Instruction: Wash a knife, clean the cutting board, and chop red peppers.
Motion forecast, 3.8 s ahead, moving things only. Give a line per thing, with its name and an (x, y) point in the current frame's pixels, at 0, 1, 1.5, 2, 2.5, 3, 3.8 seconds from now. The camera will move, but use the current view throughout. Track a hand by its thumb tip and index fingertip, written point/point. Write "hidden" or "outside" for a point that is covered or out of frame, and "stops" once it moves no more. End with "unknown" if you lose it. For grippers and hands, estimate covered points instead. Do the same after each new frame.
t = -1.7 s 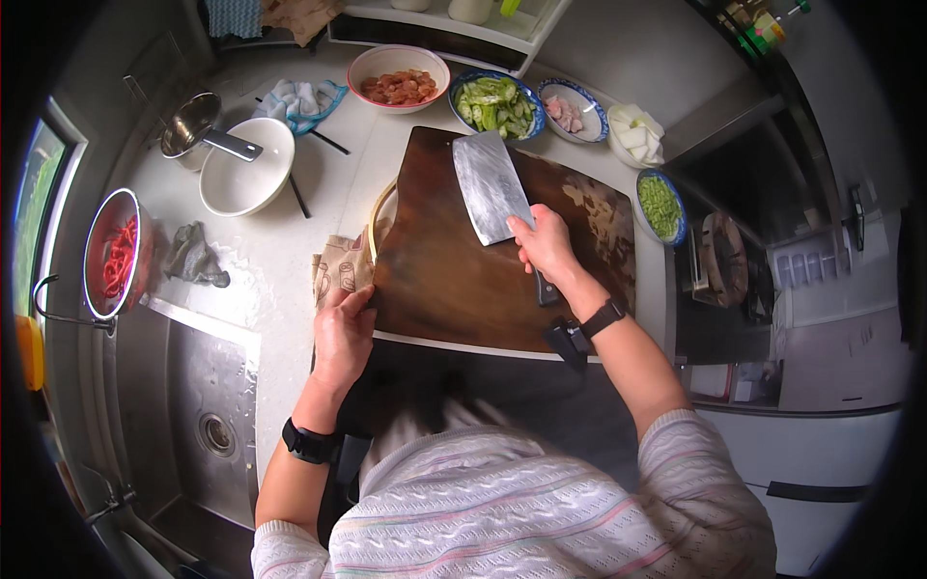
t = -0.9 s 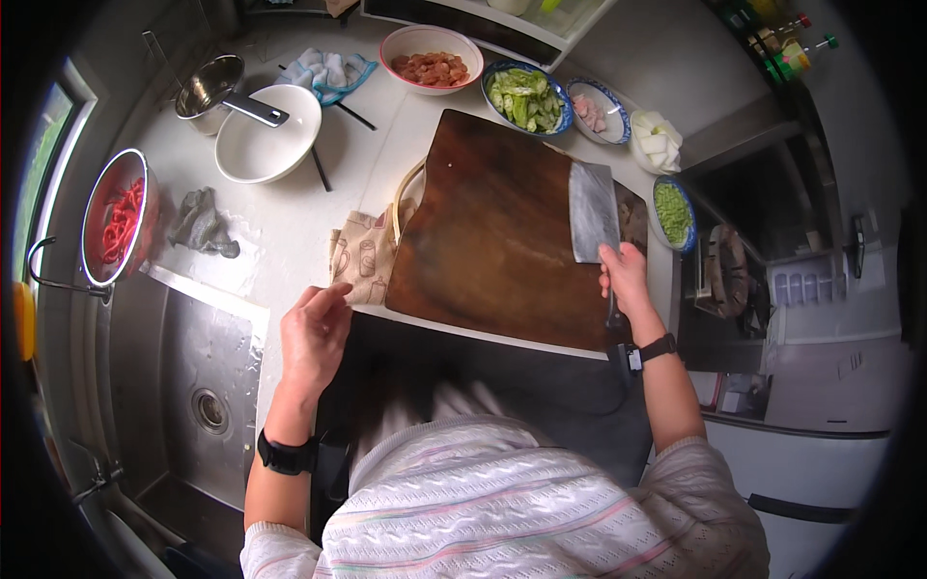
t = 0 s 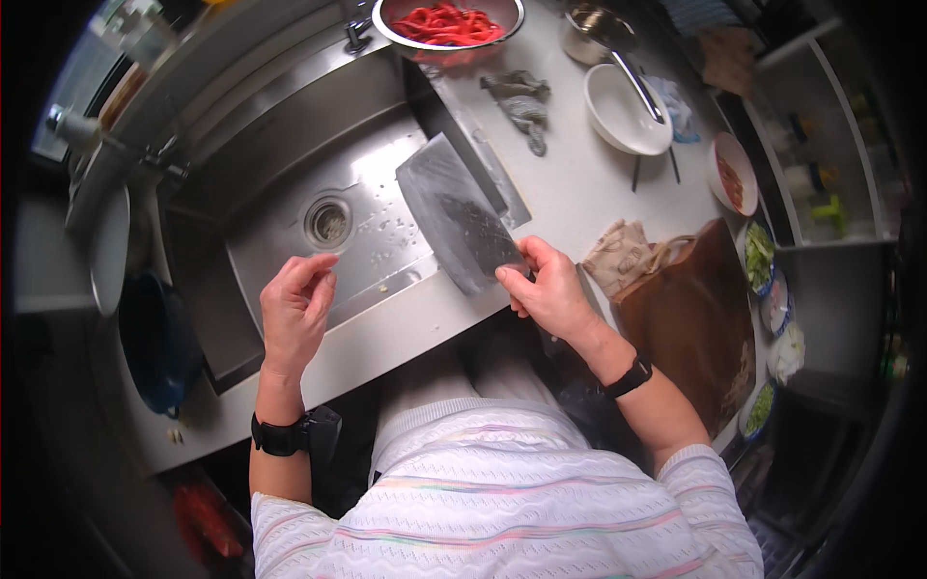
black-handled cleaver: (461, 220) (714, 380) (705, 402) (716, 401) (734, 402) stops
beige wiping cloth: (727, 61) (727, 61) (726, 55) (752, 180) (719, 259) (684, 403) (694, 346)
left hand: (331, 276)/(335, 262) (663, 174)/(688, 136) (747, 77)/(717, 66) (738, 207)/(737, 200) (706, 280)/(715, 276) (668, 426)/(680, 429) (681, 369)/(692, 365)
right hand: (502, 271)/(505, 263) (702, 407)/(698, 415) (695, 428)/(692, 438) (707, 428)/(700, 433) (720, 426)/(711, 432) stops

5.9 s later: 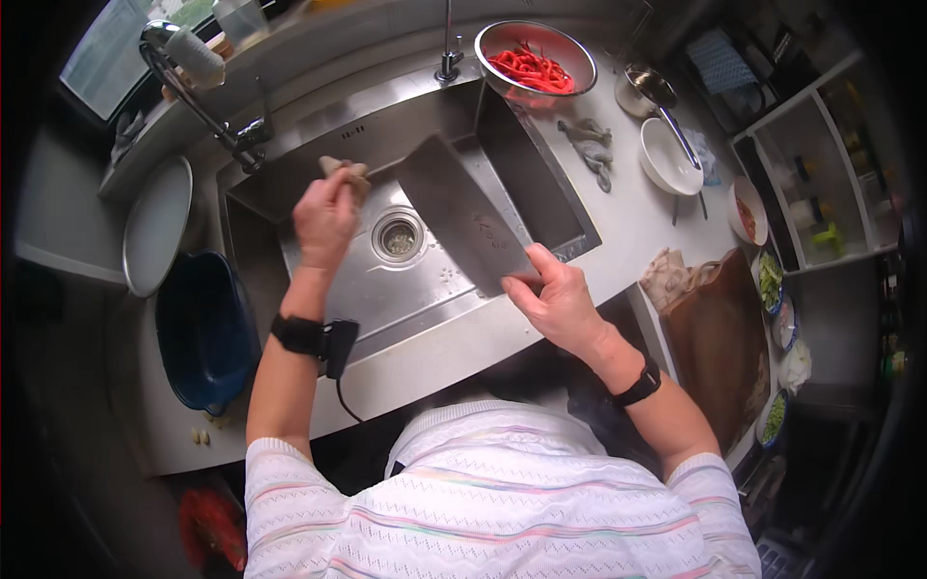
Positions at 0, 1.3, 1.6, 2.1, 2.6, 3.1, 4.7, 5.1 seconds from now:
black-handled cleaver: (466, 220) (697, 313) (717, 345) (706, 301) (460, 255) (345, 212) (571, 126) (687, 26)
beige wiping cloth: (345, 177) (687, 97) (752, 90) stops
left hand: (344, 183)/(349, 172) (682, 96)/(696, 80) (750, 79)/(757, 64) (702, 111)/(718, 103) (245, 172)/(242, 139) (289, 102)/(292, 81) (245, 129)/(255, 103) (304, 159)/(313, 136)
right hand: (504, 280)/(516, 275) (711, 357)/(710, 355) (728, 380)/(726, 378) (725, 340)/(720, 333) (502, 293)/(501, 289) (344, 224)/(350, 224) (635, 119)/(633, 109) (732, 28)/(724, 16)

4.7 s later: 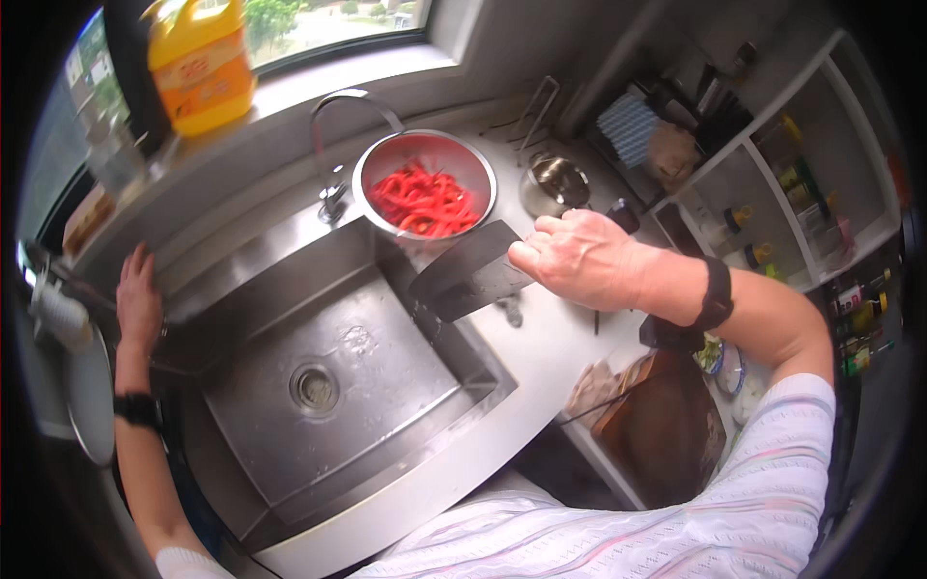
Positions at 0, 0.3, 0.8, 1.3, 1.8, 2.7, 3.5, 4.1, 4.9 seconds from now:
black-handled cleaver: (471, 271) (605, 102) (614, 62) (608, 63) (595, 74) (571, 88) (571, 88) hidden hidden
steel-handled cleaver: hidden hidden hidden hidden hidden (708, 93) (730, 71) (422, 357) (264, 410)
left hand: (142, 289)/(147, 257) (203, 328)/(206, 300) (248, 354)/(250, 329) (271, 364)/(273, 339) unknown
right hand: (544, 266)/(540, 257) (660, 98)/(652, 86) (664, 57)/(659, 50) (651, 53)/(643, 47) (621, 45)/(620, 44) (698, 104)/(701, 119) (763, 40)/(762, 43) (478, 422)/(454, 407) (313, 465)/(313, 458)

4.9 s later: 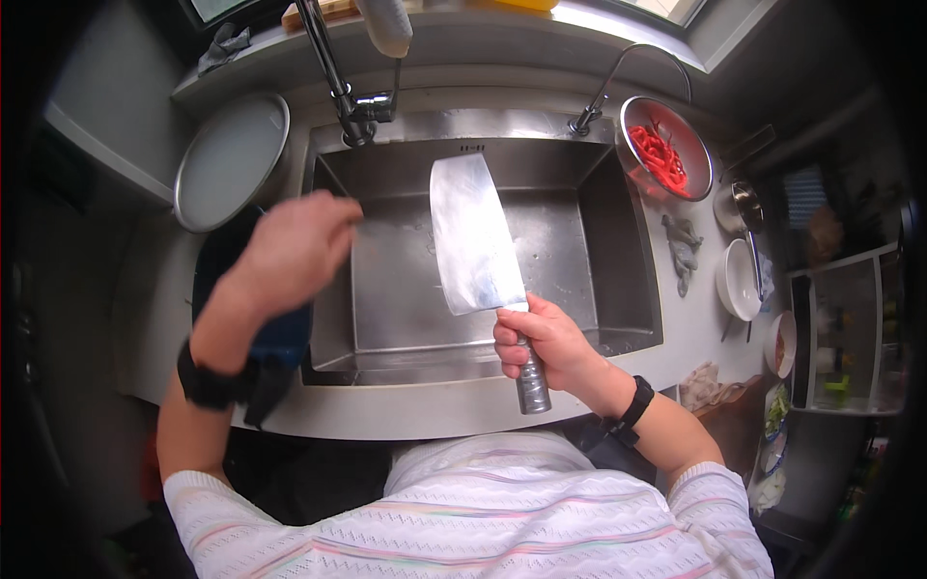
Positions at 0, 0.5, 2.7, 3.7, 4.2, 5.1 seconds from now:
steel-handled cleaver: (478, 243) (432, 237) (727, 482) (720, 475) (719, 479) (721, 485)
metal colander of red peppers: (665, 149) (665, 149) (646, 154) (697, 336) (720, 350) (720, 350)
chrome faucet lever: (381, 104) (361, 111) hidden (429, 138) stops
long red pepper with hooked tip: hidden hidden hidden hidden (742, 378) (708, 447)
left hand: (353, 239)/(358, 225) (381, 83)/(394, 65) (594, 151)/(594, 151) (677, 355)/(684, 352) (737, 374)/(749, 376) (716, 415)/(705, 405)
right hand: (498, 314)/(497, 309) (454, 280)/(458, 281) (699, 519)/(693, 517) stops

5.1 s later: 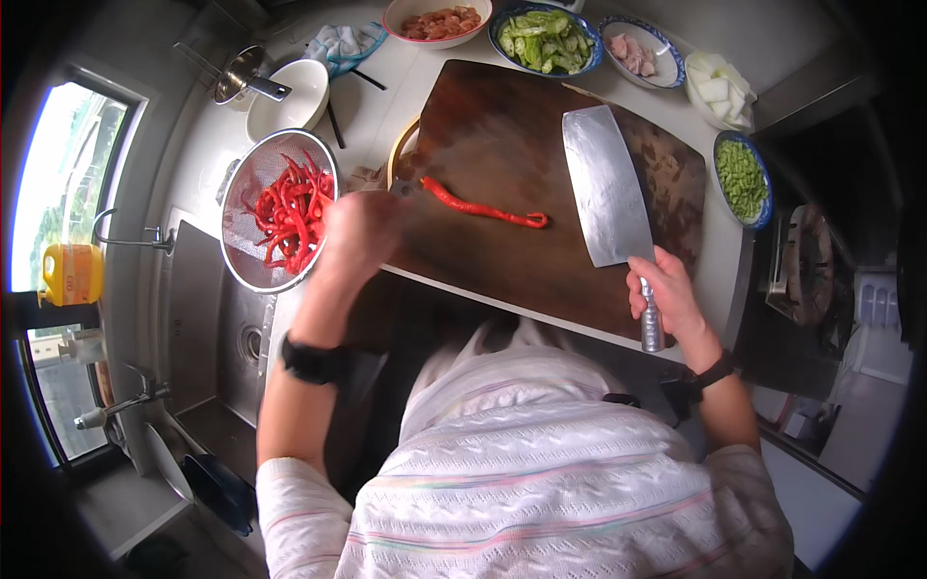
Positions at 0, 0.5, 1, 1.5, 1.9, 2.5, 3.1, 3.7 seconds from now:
steel-handled cleaver: (608, 191) (603, 190) (600, 187) (612, 191) (616, 188) (606, 191) (506, 221) (506, 232)
long red pepper with hooked tip: (482, 211) (454, 214) (464, 206) (429, 215) stops
thick wrinkled red pepper: hidden hidden hidden hidden (262, 214) (427, 244) (443, 259) (445, 261)
left hand: (405, 201)/(391, 211) (451, 179)/(446, 171) (486, 216)/(491, 209) (290, 242)/(306, 233) (284, 231)/(287, 226) (454, 269)/(460, 255) (464, 272)/(462, 262) (472, 274)/(465, 264)
right hand: (632, 260)/(629, 260) (630, 257)/(629, 266) (625, 258)/(627, 268) (638, 258)/(640, 261) (643, 254)/(645, 257) (636, 256)/(633, 260) (587, 247)/(607, 260) (585, 259)/(604, 269)

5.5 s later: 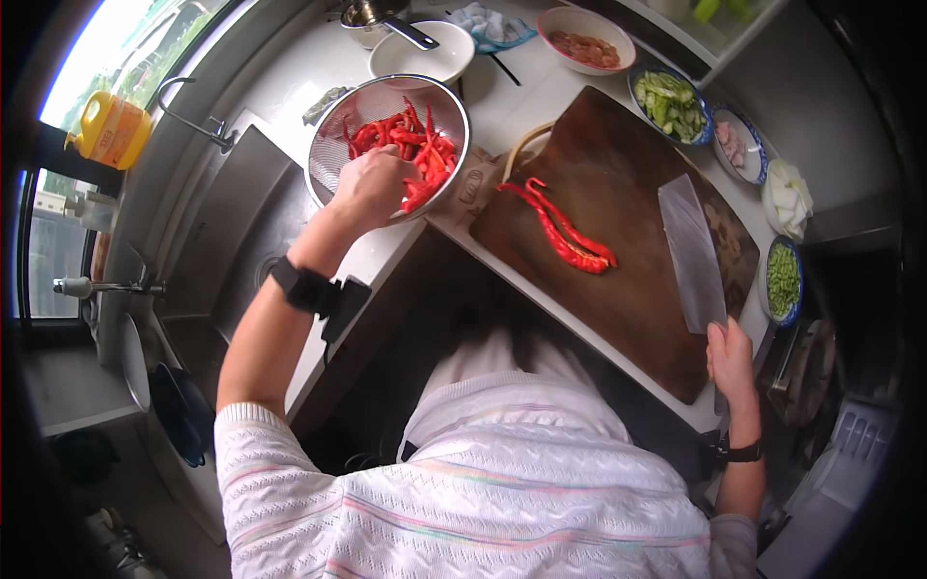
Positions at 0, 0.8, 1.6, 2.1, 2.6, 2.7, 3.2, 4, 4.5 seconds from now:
steel-handled cleaver: (694, 261) (692, 261) (694, 264) (697, 266) (692, 263) (693, 261) (642, 248) (602, 265) (584, 265)
long red pepper: (410, 185) (591, 252) (570, 240) (570, 240) (570, 240) (570, 240) (570, 240) hidden hidden
slender curved red pepper: hidden hidden (390, 148) (362, 109) (433, 143) (518, 212) (545, 266) (553, 271) (552, 273)
left hand: (405, 185)/(414, 183) (574, 250)/(595, 236) (386, 161)/(393, 162) (358, 82)/(370, 82) (439, 143)/(453, 131) (498, 224)/(523, 212) (550, 287)/(560, 274) stops
right hand: (711, 325)/(712, 340) (704, 330)/(707, 336) (708, 332)/(705, 338) (710, 333)/(707, 343) (706, 333)/(705, 344) (706, 331)/(707, 342) (693, 315)/(704, 324) (669, 298)/(683, 297) (648, 306)/(665, 306)

